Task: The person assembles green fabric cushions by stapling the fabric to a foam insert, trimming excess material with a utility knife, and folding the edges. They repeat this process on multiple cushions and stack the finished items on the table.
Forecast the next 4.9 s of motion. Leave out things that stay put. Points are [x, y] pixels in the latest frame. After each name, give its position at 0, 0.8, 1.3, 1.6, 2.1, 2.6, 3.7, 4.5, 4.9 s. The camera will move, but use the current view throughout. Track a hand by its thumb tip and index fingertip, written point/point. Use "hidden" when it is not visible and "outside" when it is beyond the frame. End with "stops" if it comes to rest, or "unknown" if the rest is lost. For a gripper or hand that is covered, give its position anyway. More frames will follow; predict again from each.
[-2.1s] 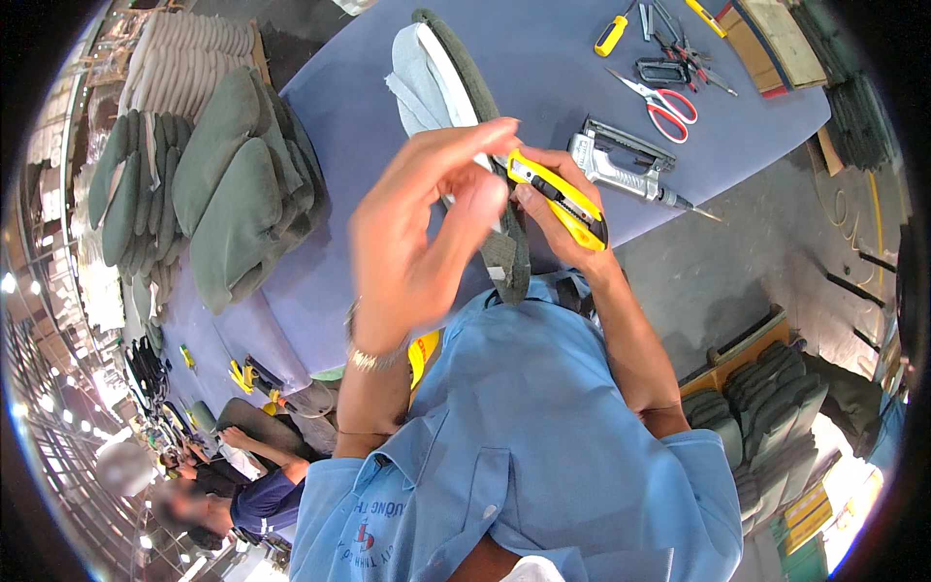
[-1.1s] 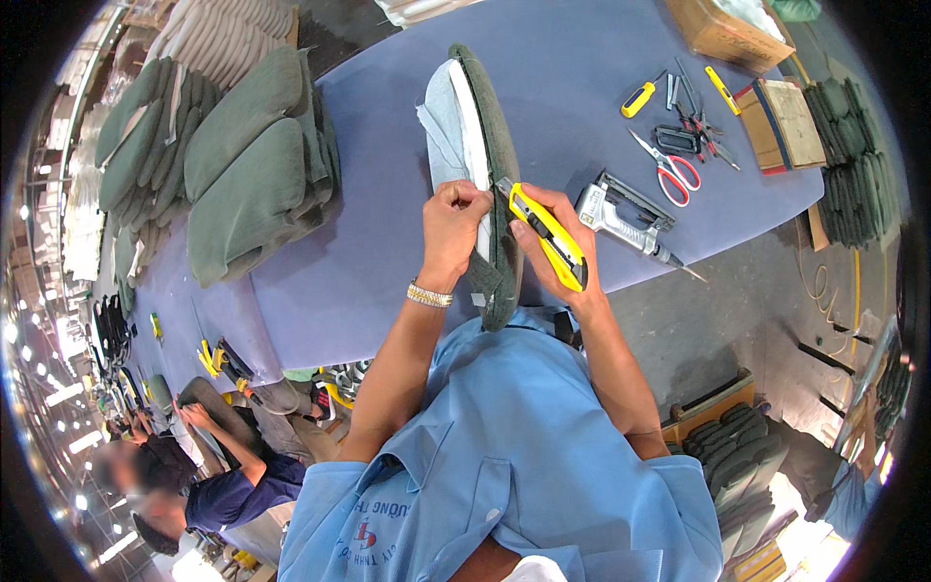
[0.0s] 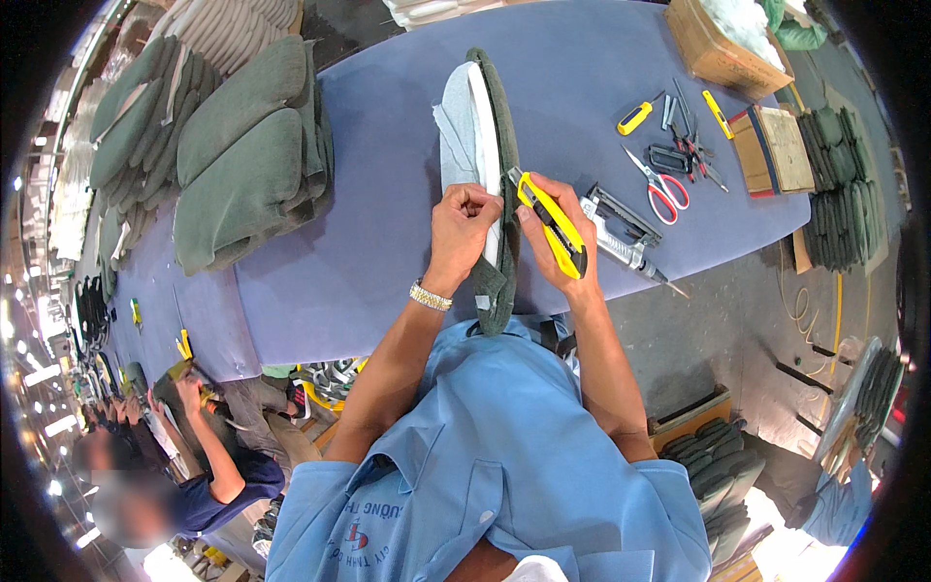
green fabric cushion with foam insert: [487, 175] [487, 175] [487, 170] [485, 169] [490, 176] [481, 187] [506, 168] stops
yellow and black utility knife: [551, 224] [565, 207] [566, 204] [556, 207] [552, 211] [544, 213] [556, 219] [542, 237] [548, 262]
left hand: [500, 202]/[494, 203] [501, 199]/[491, 198] [495, 192]/[484, 188] [489, 192]/[481, 188] [480, 184]/[478, 184] [460, 178]/[461, 188] [505, 163]/[487, 183] [507, 168]/[487, 188] [514, 171]/[494, 190]
right hand: [526, 211]/[536, 181] [545, 190]/[538, 172] [538, 188]/[540, 165] [530, 193]/[530, 171] [525, 197]/[529, 174] [522, 195]/[515, 177] [533, 202]/[544, 172] [521, 220]/[534, 191] [527, 245]/[540, 216]

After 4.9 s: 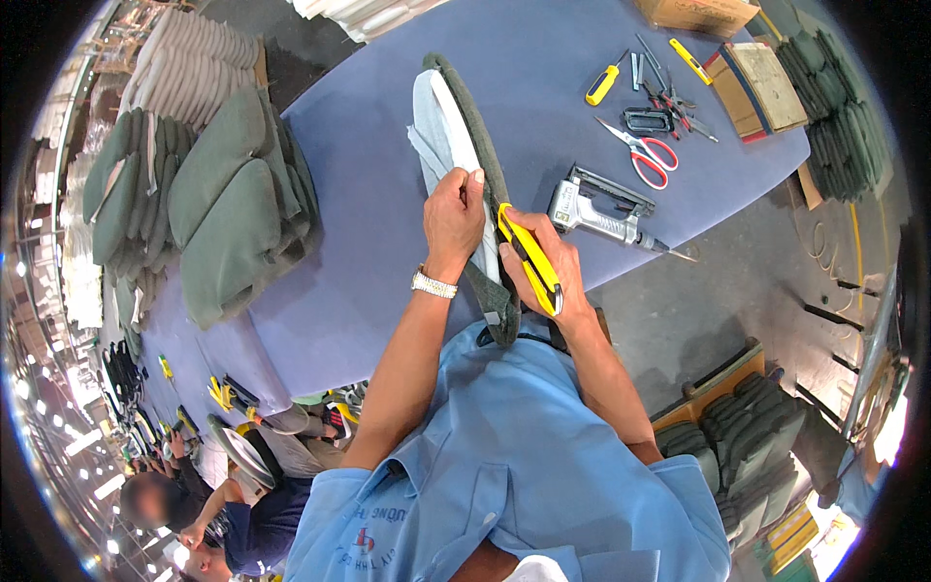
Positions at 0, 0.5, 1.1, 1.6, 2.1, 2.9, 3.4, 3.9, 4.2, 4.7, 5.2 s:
green fabric cushion with foam insert: [471, 175] [463, 183] [457, 173] [463, 181] [456, 189] [463, 199] [465, 171] [460, 195] [456, 199] [466, 194] [467, 191]
yellow and black utility knife: [529, 259] [525, 260] [521, 260] [531, 236] [523, 251] [532, 295] [547, 324] [536, 327] stops
trimmed green fabric strip: hidden hidden hidden [461, 190] [458, 184] [462, 176] [499, 193] [485, 225] [479, 241] [461, 215] [463, 208]
left hand: [480, 172]/[466, 194] [462, 168]/[454, 176] [468, 187]/[455, 182] [454, 194]/[448, 196] [452, 177]/[448, 184] [454, 168]/[452, 177] [485, 189]/[479, 194] [468, 242]/[447, 259] [488, 245]/[460, 253] [468, 214]/[481, 244] [480, 211]/[485, 245]
right hand: [505, 246]/[512, 214] [497, 247]/[504, 213] [492, 249]/[499, 213] [500, 225]/[507, 192] [491, 239]/[501, 203] [503, 284]/[507, 253] [521, 310]/[526, 280] [512, 314]/[513, 282] stops

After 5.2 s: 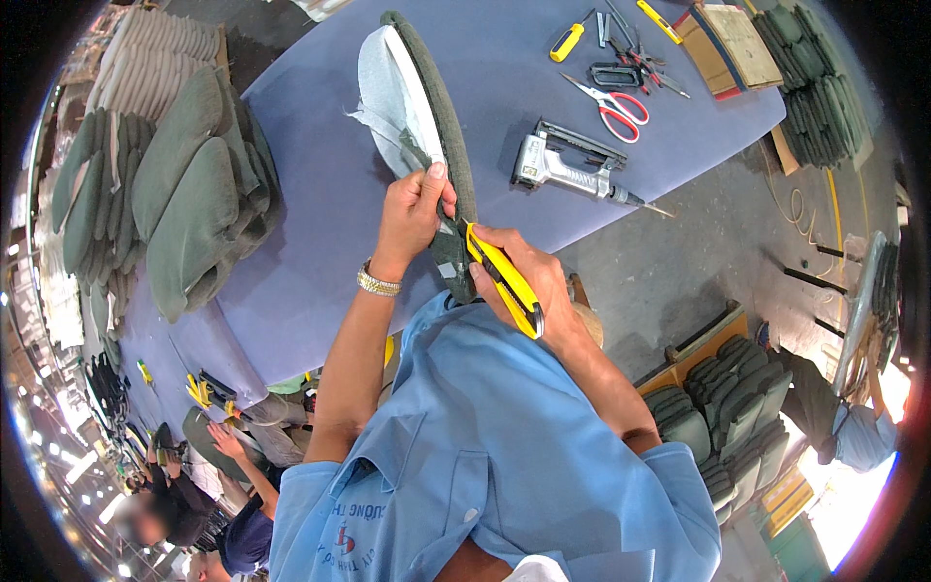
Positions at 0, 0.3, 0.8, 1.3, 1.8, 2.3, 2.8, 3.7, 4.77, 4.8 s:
green fabric cushion with foam insert: [428, 145] [436, 146] [441, 144] [440, 137] [409, 146] [381, 195] stops
yellow and black utility knife: [505, 281] [512, 290] [523, 313] [533, 291] [588, 107] [543, 79] stops
trimmed green fabric strip: [425, 163] [439, 158] [443, 158] [421, 155] [362, 195] [337, 261] [360, 246] [329, 390] [310, 417] [308, 420]
left hand: [442, 164]/[450, 201] [456, 162]/[462, 199] [459, 157]/[464, 198] [441, 161]/[444, 188] [370, 192]/[398, 190] [338, 259]/[349, 252] [364, 247]/[373, 250] [313, 409]/[317, 400] [313, 415]/[317, 425] [315, 413]/[320, 422]
right hand: [479, 268]/[482, 231] [487, 280]/[493, 240] [494, 305]/[502, 265] [510, 283]/[511, 244] [575, 129]/[592, 110] [511, 166]/[509, 149] [484, 196]/[480, 177] [493, 227]/[490, 210] [513, 224]/[508, 208] [510, 225]/[505, 209]

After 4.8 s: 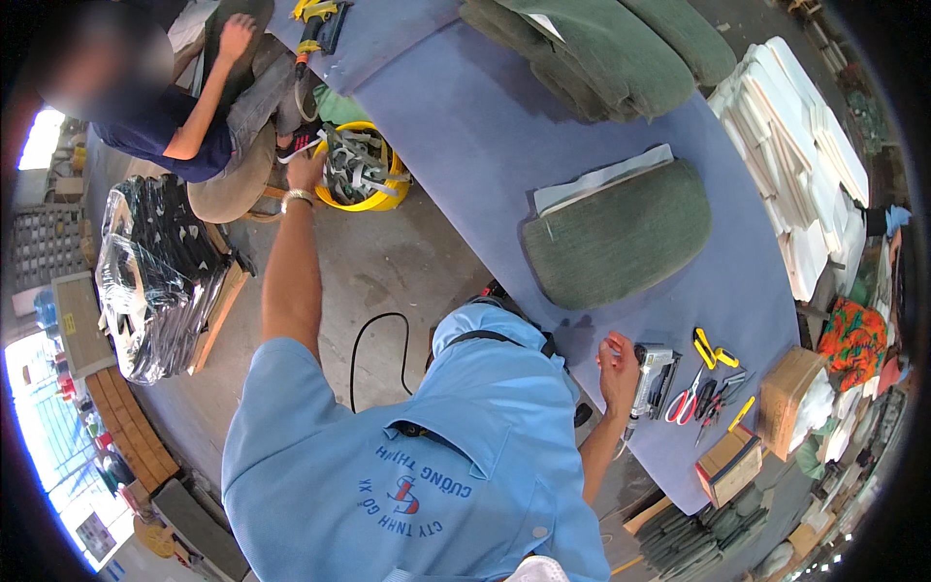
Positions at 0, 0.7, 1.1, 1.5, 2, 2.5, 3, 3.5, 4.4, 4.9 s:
green fabric cushion with foam insert: [617, 233] [617, 233] [623, 230] [630, 227] [674, 258] [685, 248] [685, 250] [652, 233] [628, 261] [589, 277]
silver pneumatic staple gun: [652, 381] [652, 381] [652, 381] [652, 381] [652, 381] [652, 381] [656, 371] [644, 371] [674, 382] [674, 382]
left hand: [318, 157]/[304, 163] [508, 174]/[501, 166] [551, 197]/[543, 185] [548, 195]/[547, 195] [667, 260]/[677, 236] [652, 304]/[659, 229] [591, 276]/[615, 218] [533, 238]/[541, 202] [508, 263]/[527, 221] [496, 207]/[522, 177]
right hand: [601, 347]/[608, 337] [704, 437]/[704, 376] outside/[704, 548] [685, 321]/[688, 301] [689, 310]/[668, 285] [645, 299]/[622, 273] [653, 352]/[654, 348] [625, 375]/[643, 376] [729, 279]/[714, 268] [640, 349]/[649, 340]

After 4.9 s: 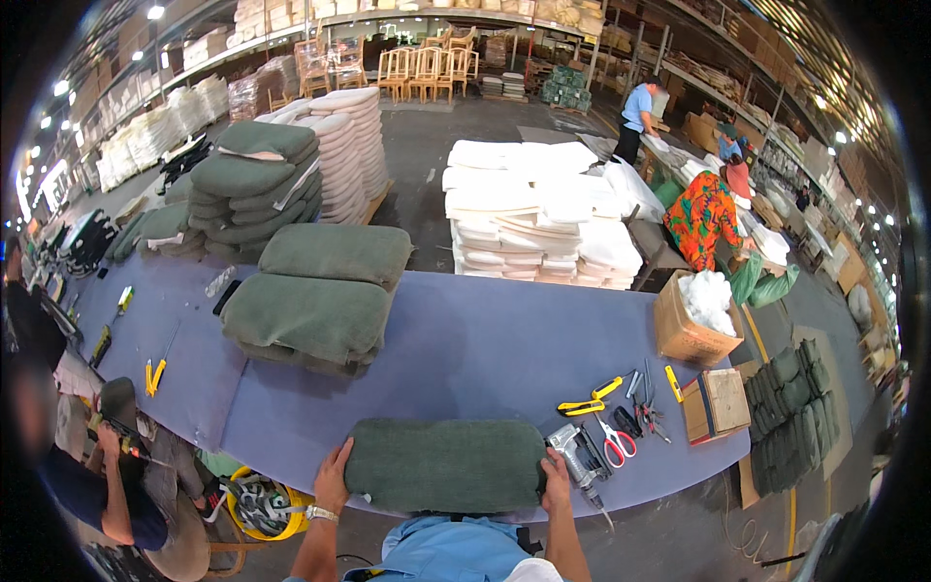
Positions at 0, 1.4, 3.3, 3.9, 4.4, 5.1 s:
green fabric cushion with foam insert: [445, 464] [458, 478] [467, 493] [444, 459] [464, 475] [456, 475]
yellow-handled staple remover: [607, 387] [607, 387] [607, 387] [616, 378] [551, 467] [539, 488]
left hand: [354, 474]/[351, 444] [338, 469]/[323, 461] outside [346, 452]/[329, 435] [488, 510]/[509, 488] [522, 475]/[518, 459]
right hand: [542, 460]/[544, 448] [540, 468]/[544, 460] [623, 381]/[622, 371] [608, 387]/[612, 375] [549, 477]/[547, 456] [523, 476]/[527, 456]

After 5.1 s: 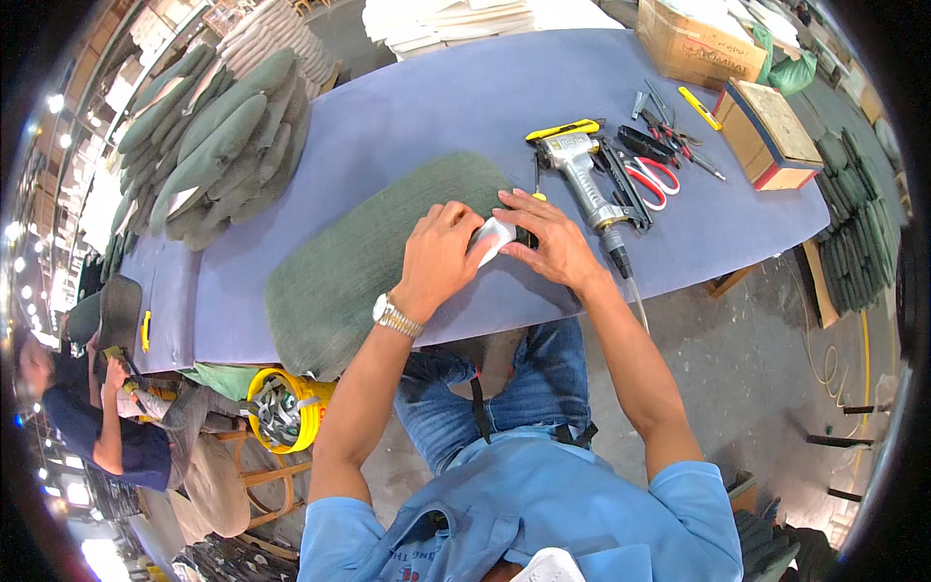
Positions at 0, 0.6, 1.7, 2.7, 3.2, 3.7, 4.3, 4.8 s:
green fabric cushion with foam insert: [386, 262] [386, 265] [360, 281] [344, 238] [354, 274] [365, 268] [401, 266] [430, 258]
left hand: [495, 242]/[480, 218] [497, 231]/[496, 210] [521, 245]/[514, 213] [280, 262]/[291, 256] [303, 298]/[297, 282] [363, 353]/[322, 328] [333, 343]/[315, 333] [319, 353]/[301, 342]
right hand: [507, 250]/[498, 214] [513, 227]/[510, 201] [540, 221]/[527, 184] [299, 290]/[272, 288] [328, 333]/[336, 312] [324, 325]/[329, 311] [334, 339]/[322, 327] [323, 341]/[316, 330]

